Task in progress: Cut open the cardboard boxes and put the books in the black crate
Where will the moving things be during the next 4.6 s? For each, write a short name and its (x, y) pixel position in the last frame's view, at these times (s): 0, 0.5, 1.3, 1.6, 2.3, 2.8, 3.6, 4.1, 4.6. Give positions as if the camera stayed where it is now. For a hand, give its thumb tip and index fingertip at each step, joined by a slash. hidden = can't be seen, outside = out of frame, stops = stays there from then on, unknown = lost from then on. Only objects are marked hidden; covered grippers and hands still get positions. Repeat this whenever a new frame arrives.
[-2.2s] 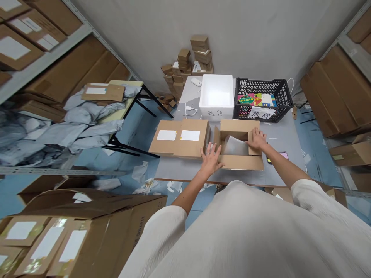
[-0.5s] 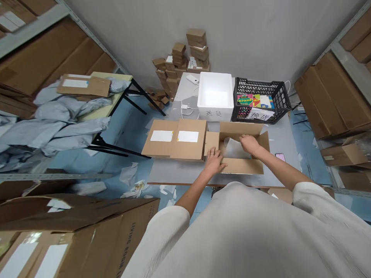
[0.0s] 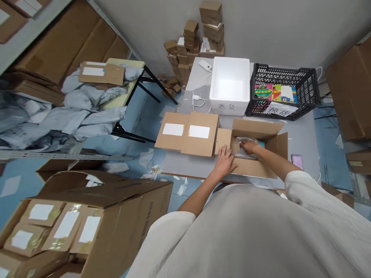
open cardboard box: (254, 150) (255, 150) (255, 151) (254, 149) (251, 148) (247, 146) (244, 145) (247, 146) (250, 146)
white wrapping sheet: (248, 145) (248, 149) (250, 151) (251, 148) (270, 128) (332, 124) (282, 154) (283, 158) (291, 160)
small turquoise book: (261, 144) (261, 144) (261, 144) (265, 140) (276, 128) (305, 125) (274, 148) (275, 148) (279, 148)
left hand: (237, 165)/(234, 160) (237, 166)/(235, 159) (237, 165)/(234, 159) (237, 164)/(234, 159) (236, 161)/(234, 157) (234, 160)/(231, 156) (231, 161)/(229, 154) (233, 161)/(233, 151) (224, 156)/(225, 140)
right hand: (246, 150)/(240, 147) (247, 152)/(240, 148) (245, 148)/(244, 150) (248, 149)/(246, 150) (286, 129)/(287, 127) (327, 138)/(329, 139) (286, 159)/(288, 161) (288, 158)/(296, 152) (280, 160)/(274, 149)

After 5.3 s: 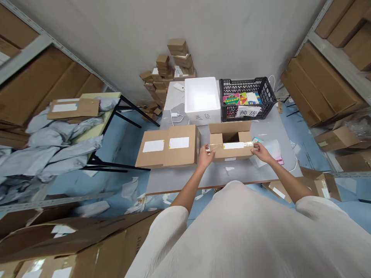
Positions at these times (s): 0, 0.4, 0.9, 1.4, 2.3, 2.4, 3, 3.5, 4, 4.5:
open cardboard box: (231, 144) (228, 138) (220, 134) stops
white wrapping sheet: (270, 151) (270, 151) (270, 151) (270, 151) (258, 150) (258, 150) (254, 158) (255, 149) (228, 122) (221, 127)
left hand: (213, 151)/(209, 145) (210, 146)/(208, 141) (205, 142)/(201, 135) (218, 146)/(221, 140) (254, 162)/(256, 156) (256, 163)/(257, 156) (251, 158)/(251, 158) (252, 148)/(255, 145) (232, 129)/(232, 123) (216, 127)/(220, 124)
right hand: (250, 150)/(250, 145) (248, 144)/(247, 139) (240, 138)/(239, 135) (248, 140)/(248, 137) (269, 161)/(262, 150) (267, 161)/(261, 156) (259, 157)/(253, 156) (253, 147)/(250, 146) (231, 121)/(231, 119) (222, 124)/(219, 122)

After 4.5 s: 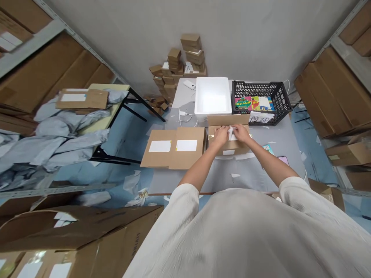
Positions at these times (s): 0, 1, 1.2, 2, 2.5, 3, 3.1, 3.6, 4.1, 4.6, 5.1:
small turquoise book: (268, 152) (268, 152) (266, 156) (261, 156) (256, 161) (254, 162) (254, 162) (254, 165) (256, 167) (253, 164) (247, 165)
left hand: (227, 132)/(231, 129) (254, 144)/(259, 142) (261, 157)/(265, 155) (261, 161)/(257, 158) (248, 161)/(249, 163) (251, 172)/(251, 168) (252, 173)/(253, 168) (253, 178)/(253, 171) (254, 178)/(255, 173) (252, 166)/(251, 162) (248, 174)/(244, 168)
right hand: (234, 130)/(230, 127) (266, 142)/(262, 140) (273, 154)/(269, 151) (270, 158)/(267, 155) (268, 160)/(263, 160) (264, 171)/(261, 167) (263, 171)/(260, 167) (262, 172)/(260, 170) (263, 171)/(263, 171) (261, 166)/(260, 169) (257, 172)/(255, 169)

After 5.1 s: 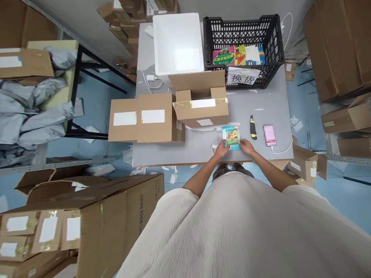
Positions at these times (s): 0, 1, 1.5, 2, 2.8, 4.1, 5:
small turquoise book: (231, 137) (239, 136) (228, 139) (228, 139) (248, 119) (237, 67) (234, 58)
left hand: (229, 146)/(226, 140) (231, 141)/(233, 140) (219, 146)/(218, 142) (222, 149)/(221, 142) (237, 134)/(239, 129) (235, 82)/(235, 74) (226, 95)/(230, 88)
right hand: (239, 144)/(238, 141) (240, 140)/(241, 141) (236, 146)/(234, 144) (233, 147)/(233, 145) (251, 130)/(254, 130) unknown

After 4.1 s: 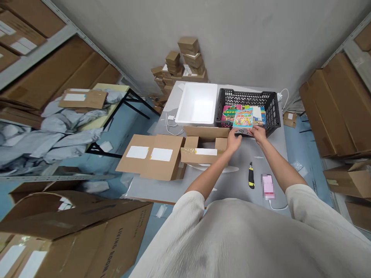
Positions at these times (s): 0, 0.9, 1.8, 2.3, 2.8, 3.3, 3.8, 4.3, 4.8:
open cardboard box: (205, 150) (205, 150) (210, 153) (220, 149) (261, 158) (316, 191) (300, 194) stops
left hand: (239, 136)/(240, 130) (230, 148)/(234, 143) (194, 167)/(198, 159) (201, 169)/(205, 160) (242, 182)/(247, 171) (293, 210)/(302, 201) (310, 219)/(323, 213) (289, 208)/(299, 200) (256, 195)/(262, 184)

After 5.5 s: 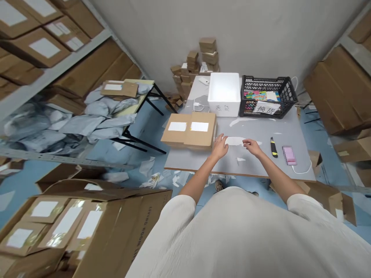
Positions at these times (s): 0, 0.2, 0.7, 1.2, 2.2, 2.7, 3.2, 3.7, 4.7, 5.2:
sealed cardboard box with white labels: (201, 130) (201, 130) (204, 131) (217, 130) (245, 137) (244, 137) (241, 136) (242, 136) (243, 142) (245, 136)
left hand: (226, 145)/(228, 138) (208, 143)/(208, 137) (197, 142)/(194, 135) (212, 144)/(208, 136) (240, 151)/(239, 143) (239, 152)/(238, 143) (237, 149)/(229, 141) (230, 140)/(225, 131) (232, 132)/(223, 125) (229, 135)/(224, 130)
right hand: (244, 144)/(242, 142) (224, 143)/(223, 141) (211, 141)/(211, 136) (224, 140)/(225, 137) (255, 142)/(254, 138) (253, 130)/(251, 124) (252, 127)/(252, 123) (259, 135)/(260, 133) (257, 134)/(262, 128) (264, 135)/(267, 137)

